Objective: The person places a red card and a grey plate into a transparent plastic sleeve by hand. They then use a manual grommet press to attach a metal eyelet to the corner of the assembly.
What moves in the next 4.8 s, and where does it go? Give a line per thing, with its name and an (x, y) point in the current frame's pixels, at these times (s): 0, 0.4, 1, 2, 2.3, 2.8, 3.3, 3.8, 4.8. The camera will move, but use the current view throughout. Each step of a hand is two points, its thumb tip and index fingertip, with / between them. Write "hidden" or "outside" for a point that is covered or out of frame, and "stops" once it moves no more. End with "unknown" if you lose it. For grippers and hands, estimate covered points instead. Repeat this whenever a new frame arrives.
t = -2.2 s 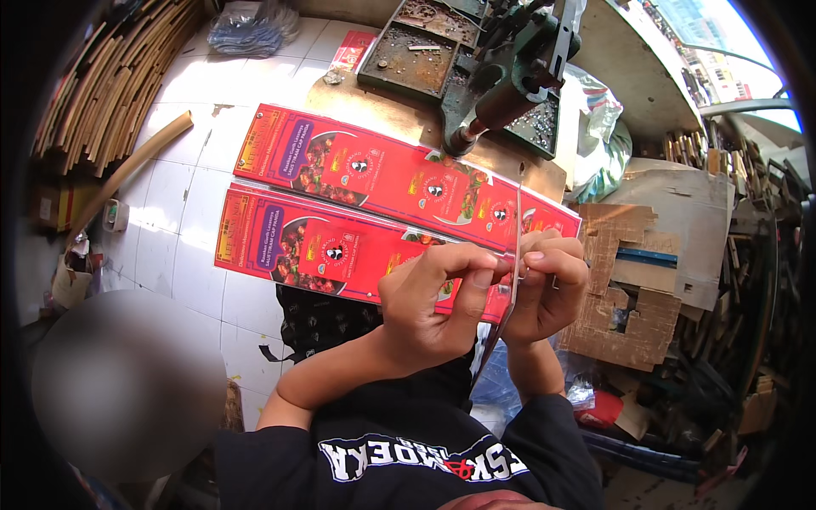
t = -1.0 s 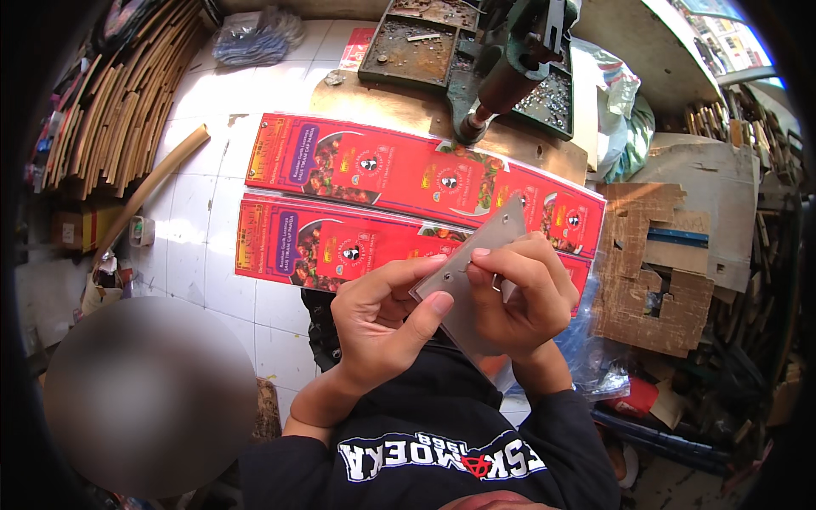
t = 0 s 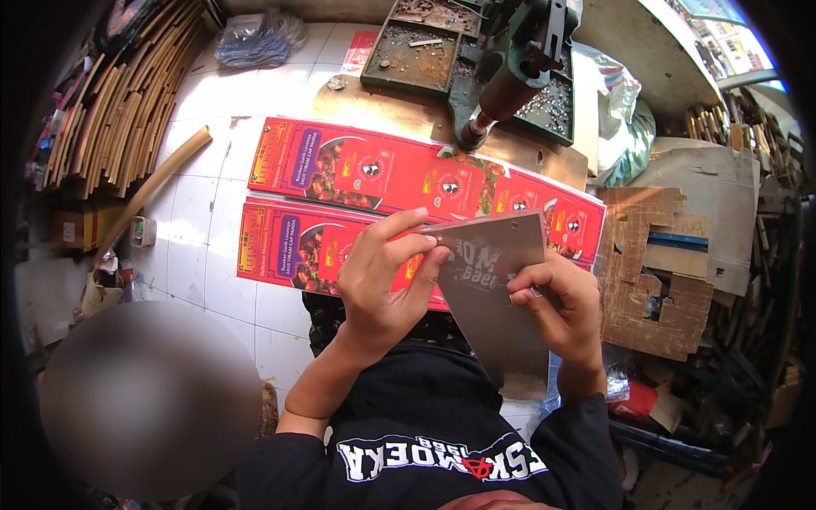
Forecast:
red card with grey backing in clear plastic sleeve: (497, 293) (483, 295) (478, 295) (483, 291) (484, 295) (486, 358) (491, 321) (491, 276) (491, 263)
small bent metal wire hook: (516, 288) (495, 319) (495, 319) (518, 269) (512, 274) (487, 292) (536, 262) (576, 237) (498, 258)
left hand: (437, 252)/(427, 237) (425, 247)/(419, 239) (411, 252)/(410, 248) (369, 229)/(388, 225) (423, 270)/(442, 259) (436, 288)/(448, 284) (413, 290)/(417, 283) (420, 254)/(427, 232) (436, 247)/(436, 224)
right hand: (514, 291)/(514, 285) (494, 314)/(499, 305) (496, 314)/(497, 306) (506, 275)/(506, 268) (507, 272)/(503, 265) (489, 309)/(475, 314) (481, 275)/(472, 279) (579, 248)/(588, 239) (497, 248)/(512, 228)

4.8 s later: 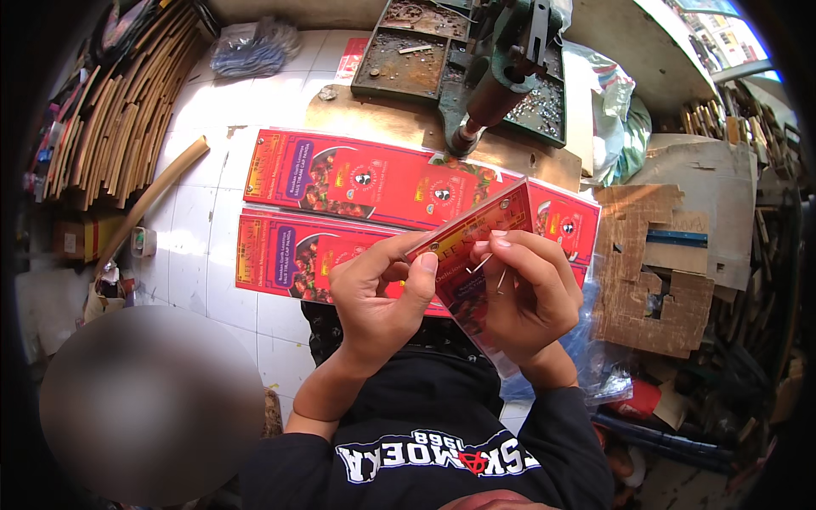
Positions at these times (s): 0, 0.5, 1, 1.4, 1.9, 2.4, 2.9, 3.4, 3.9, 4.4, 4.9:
small bent metal wire hook: (488, 265) (482, 238) (470, 263) (469, 267) (470, 270) (472, 285) (470, 290) (476, 290) (472, 292) (473, 286) (529, 276)
left hand: (427, 256)/(427, 232) (420, 251)/(419, 228) (433, 262)/(430, 232) (438, 266)/(436, 233) (439, 268)/(436, 234) (446, 277)/(442, 239) (449, 287)/(445, 251) (445, 281)/(444, 246) (450, 290)/(445, 254) (440, 275)/(438, 240) (431, 267)/(437, 238)
right hand: (487, 255)/(501, 235) (476, 249)/(493, 217) (473, 266)/(480, 247) (468, 268)/(474, 245) (471, 269)/(473, 243) (475, 282)/(474, 259) (476, 290)/(476, 268) (476, 280)/(475, 258) (483, 289)/(478, 269) (469, 285)/(476, 271) (515, 283)/(514, 258)

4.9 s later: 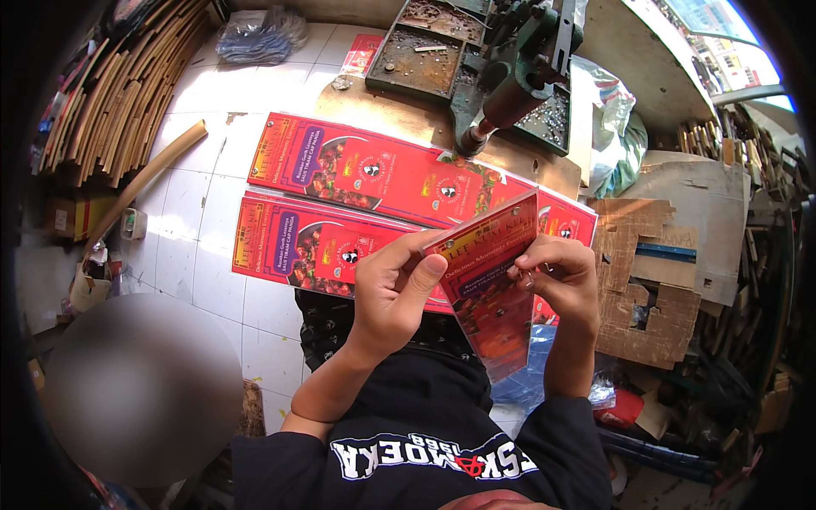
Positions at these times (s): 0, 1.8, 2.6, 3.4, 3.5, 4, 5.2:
red card with grey backing in clear plastic sleeve: (490, 280) (485, 286) (447, 351) stops
small bent metal wire hook: (533, 274) (522, 267) (522, 300) (465, 292) (464, 292) (462, 298) (461, 300)
left hand: (443, 258)/(448, 231) (371, 252)/(363, 227) (417, 272)/(446, 274) (424, 279)/(458, 265) (424, 281)/(458, 264) (424, 287)/(457, 272) (423, 289)/(451, 276)
right hand: (519, 280)/(520, 256) (506, 277)/(509, 254) (490, 314)/(501, 284) (463, 285)/(467, 264) (463, 286)/(466, 266) (461, 293)/(464, 277) (460, 294)/(462, 280)

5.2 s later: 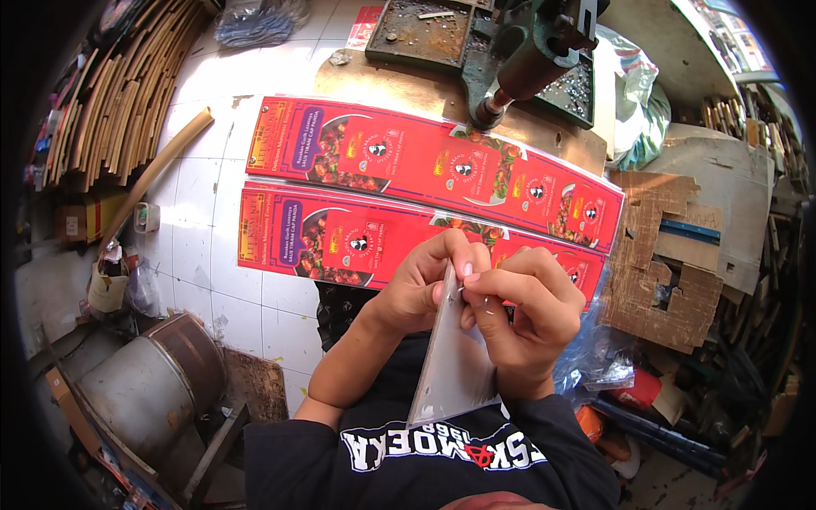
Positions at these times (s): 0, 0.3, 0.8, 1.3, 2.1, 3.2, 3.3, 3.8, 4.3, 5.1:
red card with grey backing in clear plastic sleeve: (454, 360) (453, 360) (452, 363) (451, 369) stops
small bent metal wire hook: (474, 298) (474, 302) (476, 302) (472, 311) (471, 316) (468, 316) (485, 315) (477, 317) (472, 322) (471, 325)
left hand: (432, 289)/(464, 270) (432, 291)/(463, 269) (430, 296)/(463, 275) (431, 304)/(465, 279) (422, 309)/(456, 287) (423, 307)/(457, 280) (422, 307)/(456, 283) (428, 306)/(461, 283) (427, 310)/(460, 284) (439, 298)/(460, 285)
right hand: (475, 290)/(475, 278) (472, 292)/(469, 278) (475, 291)/(476, 280) (469, 297)/(470, 288) (470, 310)/(471, 301) (472, 303)/(472, 296) (476, 302)/(480, 293) (474, 306)/(476, 296) (473, 311)/(472, 301) (473, 312)/(472, 307)

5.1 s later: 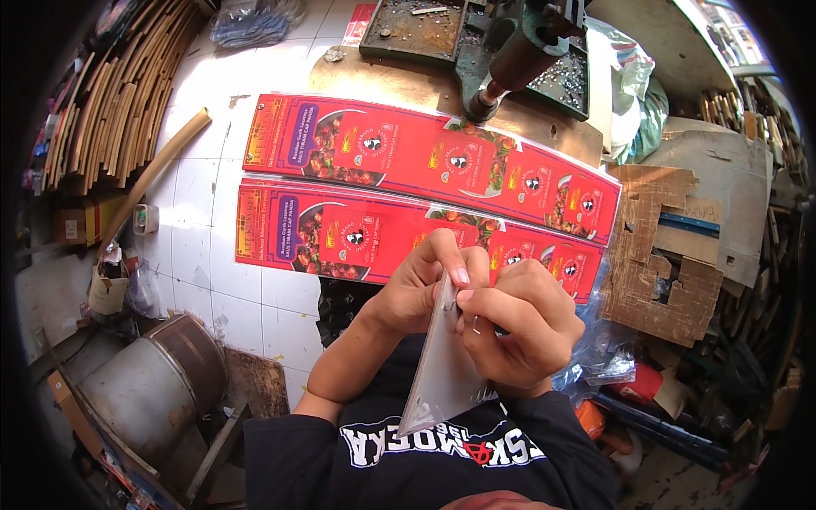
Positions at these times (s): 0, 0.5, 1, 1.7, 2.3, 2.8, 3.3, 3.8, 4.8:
red card with grey backing in clear plastic sleeve: (444, 365) (449, 375) (446, 368) (448, 367) (469, 359) (506, 257) (483, 233) (473, 222) (480, 224)
small bent metal wire hook: (467, 315) (471, 325) (475, 315) (471, 317) (614, 280) (572, 299) (520, 245) (497, 255) (501, 250)
left hand: (435, 288)/(455, 275) (446, 293)/(463, 288) (434, 287)/(457, 282) (439, 286)/(462, 278) (441, 299)/(449, 291) (449, 233)/(446, 211) (431, 215)/(420, 194) (419, 200)/(415, 191) (429, 210)/(418, 180)
right hand: (469, 302)/(467, 296) (468, 310)/(468, 304) (469, 307)/(473, 297) (469, 306)/(468, 298) (597, 297)/(612, 254) (549, 302)/(575, 275) (506, 242)/(513, 237) (495, 251)/(501, 234) (517, 249)/(516, 233)

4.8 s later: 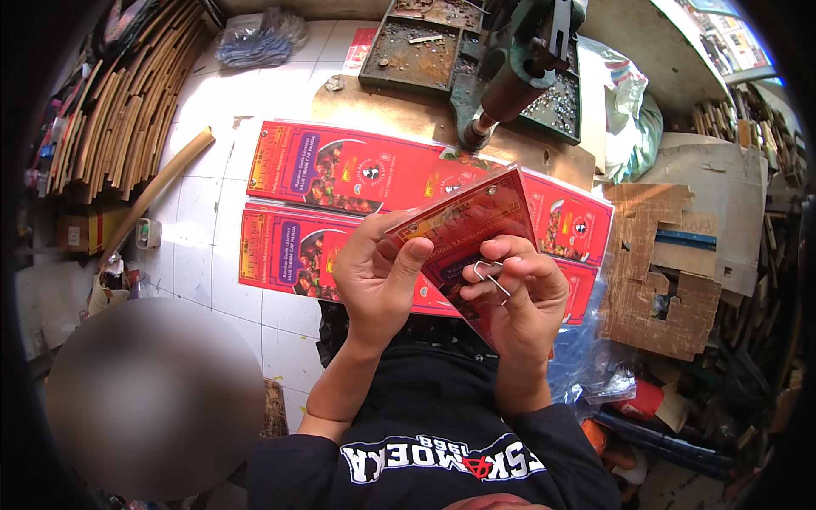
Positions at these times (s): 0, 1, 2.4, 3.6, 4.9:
red card with grey backing in clear plastic sleeve: (472, 252) (503, 256) (508, 269) (515, 300) (409, 365)
small bent metal wire hook: (491, 277) (489, 267) (500, 278) (601, 333) (446, 319)
left hand: (423, 239)/(413, 211) (455, 275)/(451, 240) (475, 293)/(467, 248) (463, 296)/(466, 262) (395, 295)/(441, 275)
right hand: (506, 276)/(505, 260) (479, 281)/(507, 256) (492, 282)/(512, 273) (593, 334)/(626, 319) (439, 322)/(456, 314)

